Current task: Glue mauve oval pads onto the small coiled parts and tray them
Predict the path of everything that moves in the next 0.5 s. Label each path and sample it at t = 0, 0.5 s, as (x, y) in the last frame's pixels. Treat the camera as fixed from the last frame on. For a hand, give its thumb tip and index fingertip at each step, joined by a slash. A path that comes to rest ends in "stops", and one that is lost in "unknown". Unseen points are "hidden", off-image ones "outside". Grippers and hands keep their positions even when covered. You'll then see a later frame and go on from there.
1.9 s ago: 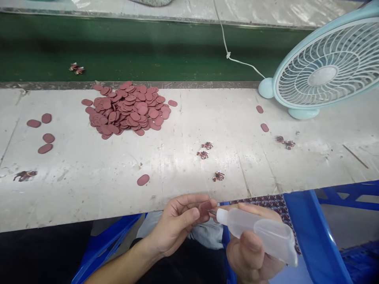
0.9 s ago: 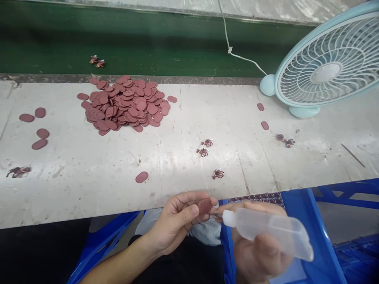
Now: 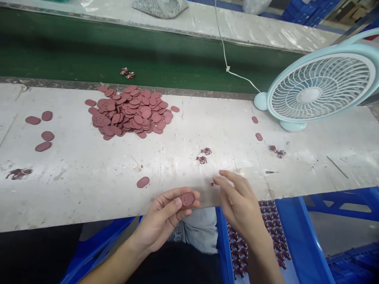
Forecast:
small coiled part: (214, 183) (216, 209)
right hand: (225, 191)/(217, 181) (218, 211)/(221, 208)

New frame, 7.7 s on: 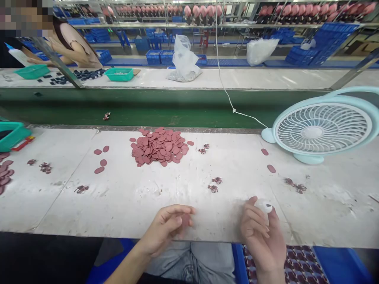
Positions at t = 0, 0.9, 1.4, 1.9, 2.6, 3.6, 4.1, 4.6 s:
translucent glue bottle: (262, 209) (265, 253) (257, 261) (250, 256) (252, 263) (258, 197) stops
mauve oval pad: (184, 220) (208, 239) (210, 239) (209, 238) (208, 239) (190, 226) (193, 231) (204, 236)
small coiled part: (217, 181) (217, 181) (217, 181) (217, 181) (217, 181) (217, 180) (218, 231) (210, 240)
left hand: (184, 218)/(189, 213) (205, 232)/(210, 232) (208, 243)/(215, 233) (207, 242)/(214, 231) (206, 242)/(213, 233) (187, 227)/(193, 219) (192, 233)/(195, 224) (202, 244)/(200, 246)
right hand: (268, 208)/(257, 199) (264, 251)/(247, 233) (244, 251)/(241, 236) (237, 243)/(236, 234) (239, 256)/(240, 241) (220, 189)/(212, 178) (212, 230)/(211, 221) (209, 245)/(206, 235)

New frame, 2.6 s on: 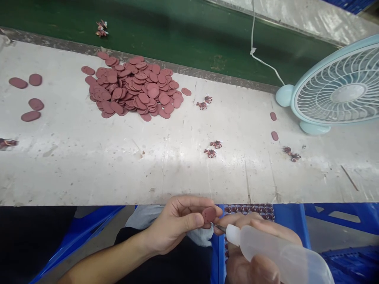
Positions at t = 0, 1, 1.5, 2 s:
translucent glue bottle: (278, 254) (273, 166) stops
mauve oval pad: (208, 214) (185, 199) (189, 204) (203, 209)
small coiled part: (216, 144) (216, 143) (215, 199) (205, 207)
left hand: (206, 218)/(212, 204) (180, 200)/(188, 189) (187, 206)/(191, 194) (199, 216)/(196, 220)
right hand: (265, 249)/(262, 225) (224, 154)/(216, 140) (215, 205)/(216, 196) (209, 220)/(208, 211)

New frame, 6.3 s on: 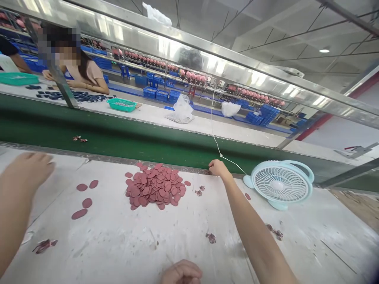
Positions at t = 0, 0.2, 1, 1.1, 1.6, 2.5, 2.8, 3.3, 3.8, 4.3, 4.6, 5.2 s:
translucent glue bottle: hidden hidden (254, 250) (254, 250) (254, 250) (254, 250) (254, 250) (254, 250) (254, 250) (252, 252) outside outside
bunch of small coiled parts: (200, 190) (197, 191) (208, 208) stops
handful of mauve oval pads: hidden hidden (174, 190) (175, 194) (172, 207) (174, 237) (169, 258) (175, 256) stops
right hand: (207, 167)/(209, 165) (195, 186)/(197, 182) (176, 185)/(178, 177) (175, 191)/(177, 183) (169, 218)/(169, 202) (178, 250)/(180, 226) outside/(173, 254) outside/(195, 269) (268, 260)/(244, 243) (260, 252)/(248, 242) (262, 279)/(243, 275) outside

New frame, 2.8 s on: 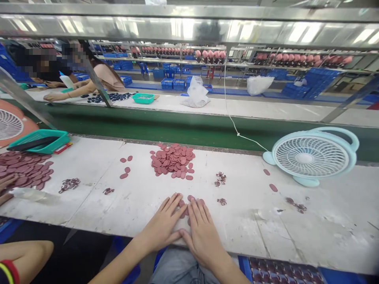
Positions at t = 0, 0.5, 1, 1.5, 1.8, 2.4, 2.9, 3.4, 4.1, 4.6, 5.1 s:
translucent glue bottle: (263, 213) (263, 213) (263, 213) (262, 214) (256, 238) (258, 251) (251, 245) (253, 248) (275, 261) (257, 255) (254, 254)
left hand: (182, 230)/(189, 205) (183, 222)/(188, 205) (194, 191)/(194, 185) (199, 191)/(197, 190) (220, 236)/(212, 234) (225, 248)/(232, 245) (227, 255)/(234, 243) (227, 251)/(238, 260) (224, 253)/(226, 244) stops
right hand: (183, 230)/(187, 203) (204, 236)/(203, 212) (278, 221)/(255, 207) (270, 214)/(258, 204) (265, 228)/(246, 223) (263, 247)/(246, 239) (255, 241)/(240, 233) (258, 244)/(244, 235) (272, 257)/(261, 244) (249, 247)/(251, 239) (250, 247)/(247, 240)

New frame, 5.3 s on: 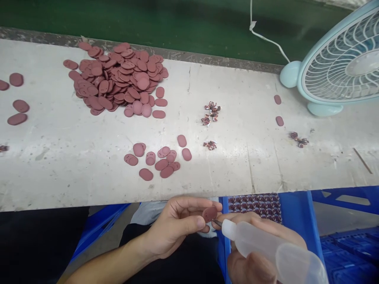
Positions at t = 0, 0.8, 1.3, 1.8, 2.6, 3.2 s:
translucent glue bottle: (272, 251) (283, 180) (284, 172) (286, 162) stops
mauve oval pad: (210, 214) (208, 210) (190, 207) (180, 205) (174, 203) (191, 206)
small coiled part: (210, 145) (210, 145) (210, 145) (210, 145) (210, 145) (226, 199)
bunch of small coiled parts: (211, 113) (211, 113) (211, 113) (212, 113) (217, 140) (224, 139)
left hand: (209, 221)/(214, 205) (205, 216)/(209, 201) (186, 209)/(193, 195) (175, 207)/(184, 195) (171, 204)/(180, 193) (186, 208)/(193, 194)
right hand: (268, 260)/(265, 227) (302, 178)/(281, 169) (249, 163)/(242, 155) (206, 142)/(203, 123) (227, 141)/(217, 127) (221, 203)/(222, 198)

